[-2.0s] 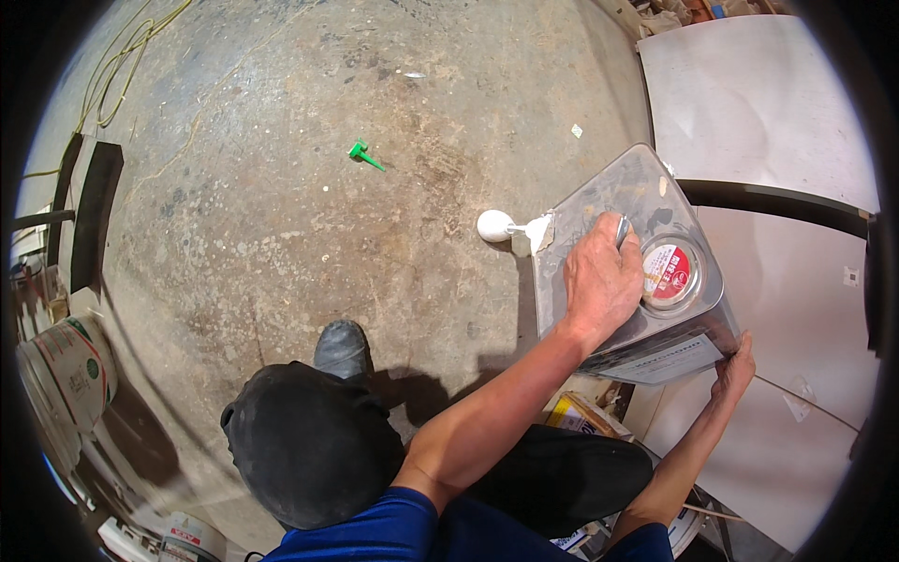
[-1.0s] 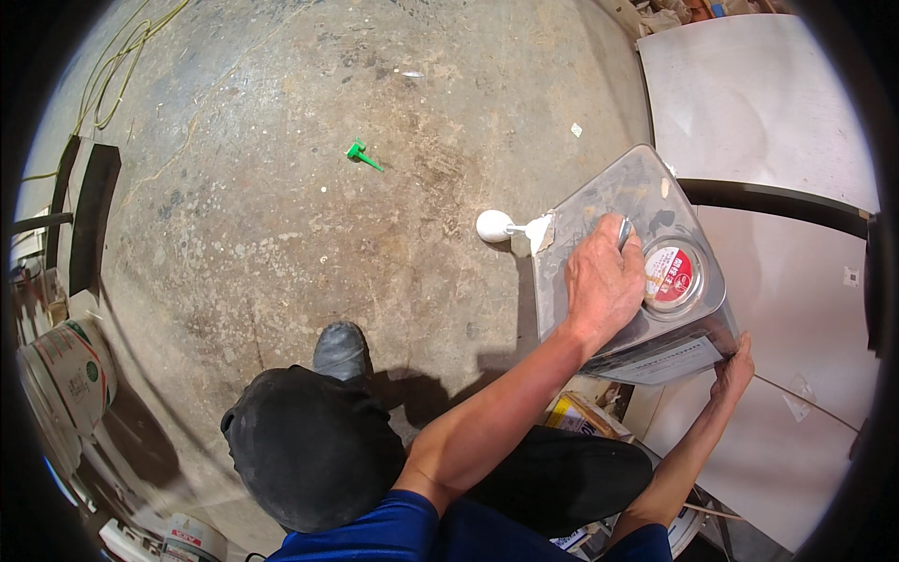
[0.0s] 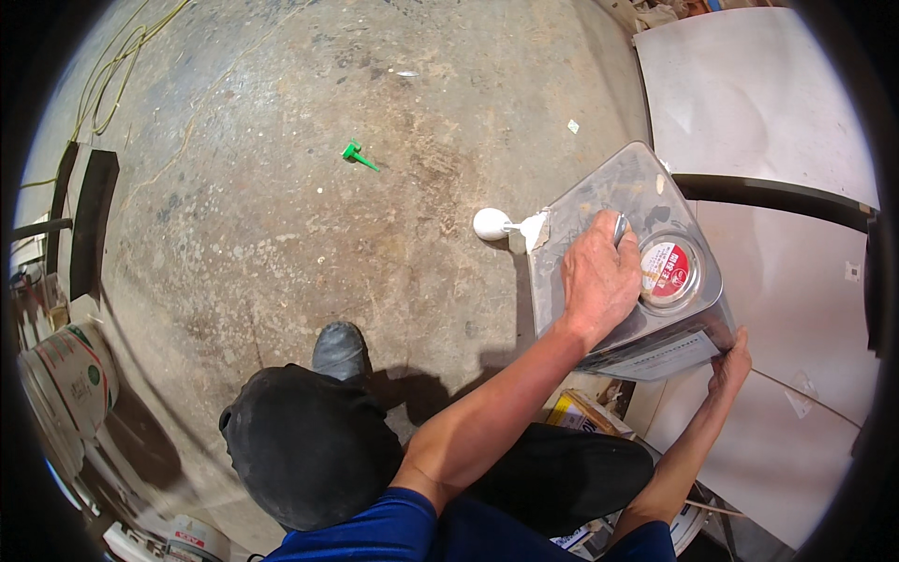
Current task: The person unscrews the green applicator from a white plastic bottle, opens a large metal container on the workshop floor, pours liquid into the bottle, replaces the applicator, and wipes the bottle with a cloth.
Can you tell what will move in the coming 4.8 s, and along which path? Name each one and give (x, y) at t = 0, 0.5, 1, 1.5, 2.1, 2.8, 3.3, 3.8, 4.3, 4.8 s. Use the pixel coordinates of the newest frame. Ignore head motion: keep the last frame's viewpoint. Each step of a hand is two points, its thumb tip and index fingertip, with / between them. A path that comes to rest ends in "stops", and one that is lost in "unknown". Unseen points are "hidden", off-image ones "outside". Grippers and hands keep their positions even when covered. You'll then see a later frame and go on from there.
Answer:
left hand: (627, 235)/(618, 234) (633, 241)/(624, 236) (638, 247)/(629, 242) (645, 259)/(635, 252) (652, 263)/(637, 253) stops
right hand: (745, 324)/(730, 332) (734, 324)/(719, 334) (716, 324)/(701, 331) (700, 325)/(687, 332) (693, 325)/(680, 329) (683, 327)/(675, 327) stops

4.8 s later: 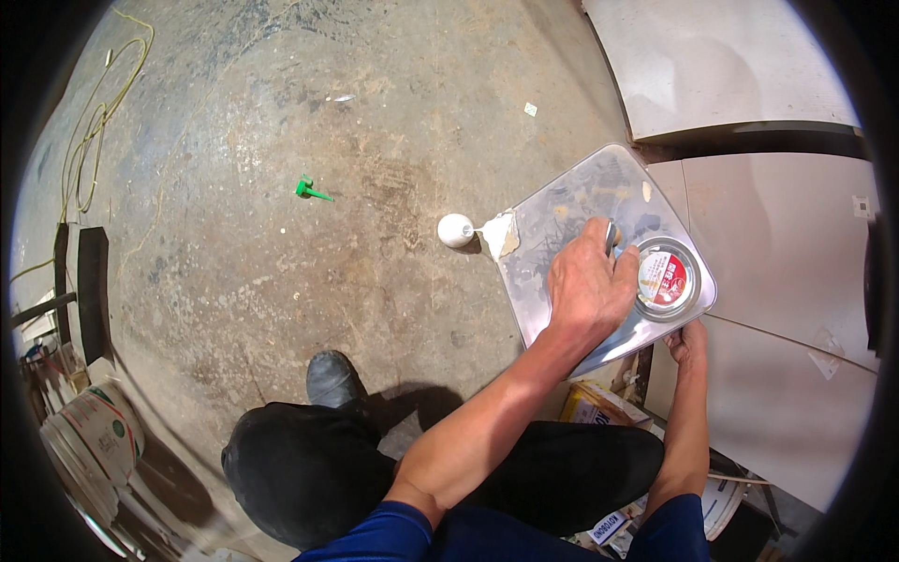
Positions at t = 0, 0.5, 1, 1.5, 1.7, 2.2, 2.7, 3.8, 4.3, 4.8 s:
large square metal can: (605, 260) (615, 279) (640, 297) (643, 317) stops
white plastic bottle: (455, 230) (455, 230) (455, 230) (455, 230) (455, 230) (455, 230) (455, 230) (510, 198) hidden hidden
green applicator nozzle cap: (308, 190) (308, 190) (308, 190) (308, 190) (308, 190) (365, 209) (488, 317) (648, 240) hidden hidden
left hand: (628, 251)/(606, 240) (666, 275)/(645, 261) (684, 309)/(682, 295) (482, 195)/(483, 165) (296, 198)/(296, 163) (356, 223)/(357, 214) (478, 323)/(466, 307) (512, 232)/(499, 205) unknown
right hand: (689, 297)/(675, 306) (667, 305)/(654, 306) (619, 330)/(605, 330) (567, 364)/(553, 368) (545, 392)/(532, 397) (518, 380)/(514, 363) (479, 339)/(475, 326) (641, 261)/(628, 231) unknown

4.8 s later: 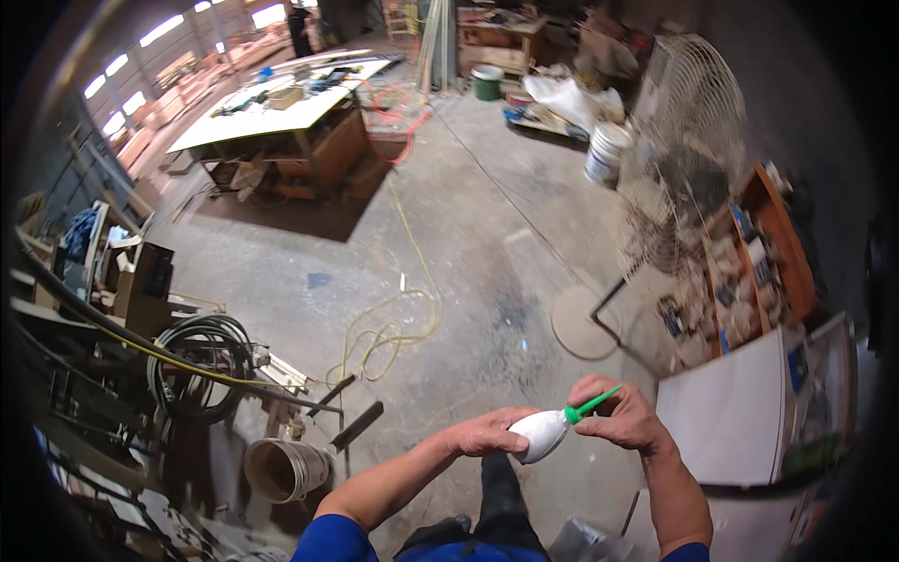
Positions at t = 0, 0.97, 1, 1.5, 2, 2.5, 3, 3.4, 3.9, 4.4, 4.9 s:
white plastic bottle: (538, 434) (280, 146) (277, 144) (253, 114) (218, 107) (188, 124) (169, 124) (159, 127) (152, 134) (144, 134) (131, 147)
green applicator nozzle cap: (586, 407) (258, 87) (257, 87) (242, 76) (204, 79) (175, 97) (160, 101) (151, 109) (144, 118) (138, 120) (126, 135)
left hand: (523, 447)/(554, 428) (273, 144)/(293, 146) (273, 142)/(289, 144) (257, 117)/(253, 111) (211, 106)/(227, 108) (189, 123)/(189, 124) (164, 122)/(176, 125) (154, 129)/(165, 126) (152, 134)/(153, 133) (140, 135)/(148, 133) (128, 148)/(135, 146)
right hand: (576, 433)/(572, 409) (287, 122)/(283, 120) (285, 120)/(282, 119) (258, 98)/(259, 103) (221, 95)/(220, 98) (187, 113)/(189, 115) (170, 114)/(171, 118) (161, 119)/(160, 121) (152, 128)/(155, 128) (145, 126)/(147, 128) (131, 141)/(132, 141)

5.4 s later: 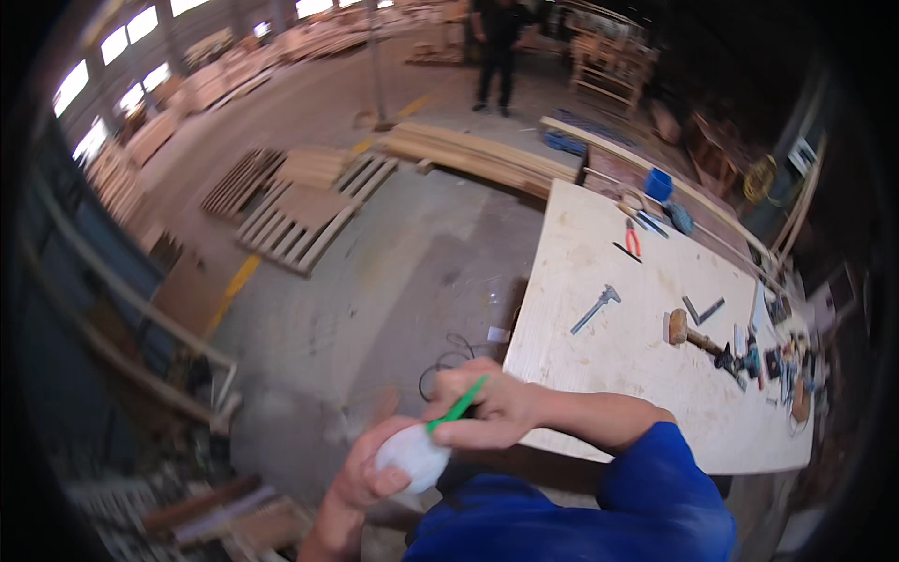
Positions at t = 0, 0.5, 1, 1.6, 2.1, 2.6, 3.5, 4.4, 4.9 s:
white plastic bottle: (413, 458) (408, 227) (433, 131) (471, 119) (570, 131) (589, 126) (581, 95) (541, 83) (559, 29)
green applicator nozzle cap: (451, 413) (451, 191) (462, 118) (497, 100) (582, 135) (593, 121) (593, 96) (548, 76) (560, 15)
blue striped cloth: (680, 218) (680, 218) (680, 218) (680, 218) (680, 218) (667, 235) (592, 106) (545, 100) (636, 219)
left hand: (401, 480)/(426, 434) (409, 239)/(420, 217) (424, 113)/(448, 146) (469, 119)/(482, 125) (571, 133)/(574, 133) (583, 115)/(593, 132) (579, 107)/(581, 87) (539, 79)/(545, 86) (552, 26)/(559, 31)
right hand: (437, 439)/(442, 424) (430, 194)/(436, 195) (453, 117)/(454, 122) (485, 97)/(491, 101) (594, 135)/(598, 135) (670, 233)/(681, 239) (583, 90)/(601, 97) (544, 84)/(547, 72) (621, 180)/(634, 189)

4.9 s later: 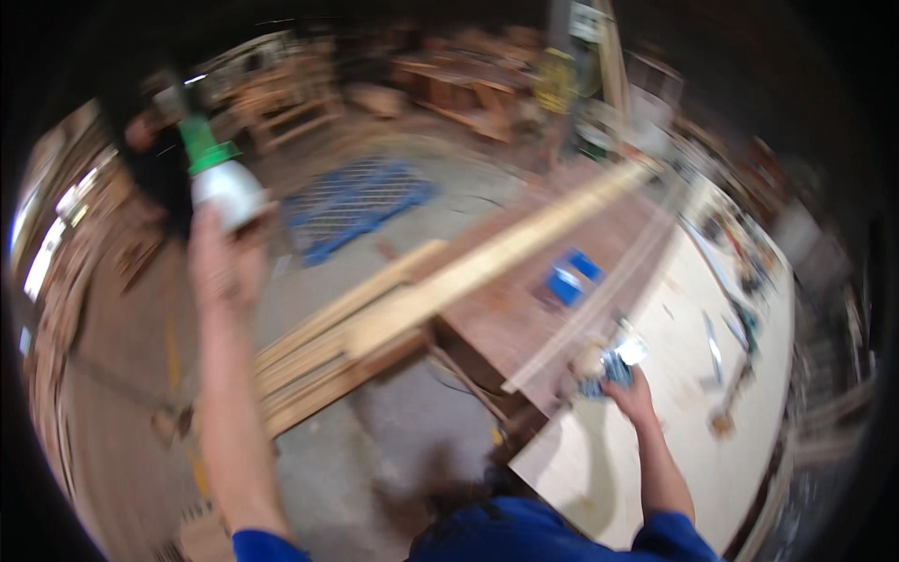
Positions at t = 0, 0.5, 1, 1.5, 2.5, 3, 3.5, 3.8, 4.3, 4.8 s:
white plastic bottle: (229, 192) (452, 388) (497, 433) (495, 433) (570, 431) (593, 429) (510, 428) (369, 454) (231, 451) (173, 430)
green applicator nozzle cap: (204, 146) (436, 346) (519, 397) (524, 427) (574, 432) (589, 433) (502, 431) (363, 457) (223, 460) (168, 441)
blue striped cloth: (611, 371) (660, 370) (660, 370) (660, 370) (660, 370) (660, 370) (660, 370) hidden hidden hidden
teal cordless drill: (744, 320) (744, 320) (744, 320) (744, 320) (743, 327) (730, 322) (705, 314) (676, 304) (320, 285) (207, 332)
left hand: (210, 210)/(233, 194) (443, 397)/(435, 363) (511, 445)/(510, 408) (509, 464)/(519, 429) (577, 431)/(575, 410) (596, 437)/(595, 415) (522, 438)/(512, 411) (384, 463)/(370, 440) (240, 449)/(226, 443) (178, 425)/(169, 427)
right hand: (601, 388)/(611, 368) (567, 384)/(574, 366) (541, 407)/(530, 398) (531, 428)/(533, 420) (738, 358)/(745, 351) (753, 352)/(748, 352) unknown

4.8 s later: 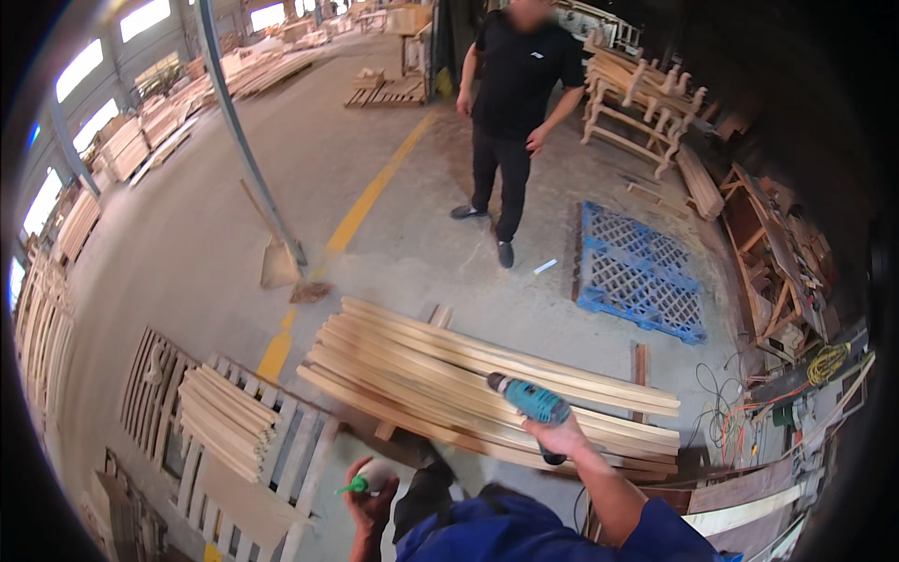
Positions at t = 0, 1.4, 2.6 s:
white plastic bottle: (377, 478) (408, 122) (327, 65)
green applicator nozzle cap: (357, 485) (390, 125) (321, 65)
teal cordless drill: (537, 405) (428, 79) (333, 44)
left hand: (397, 484)/(368, 463) (417, 118)/(404, 122) (326, 62)/(327, 66)
right hand: (525, 428)/(527, 415) (438, 122)/(429, 133) (334, 80)/(326, 86)

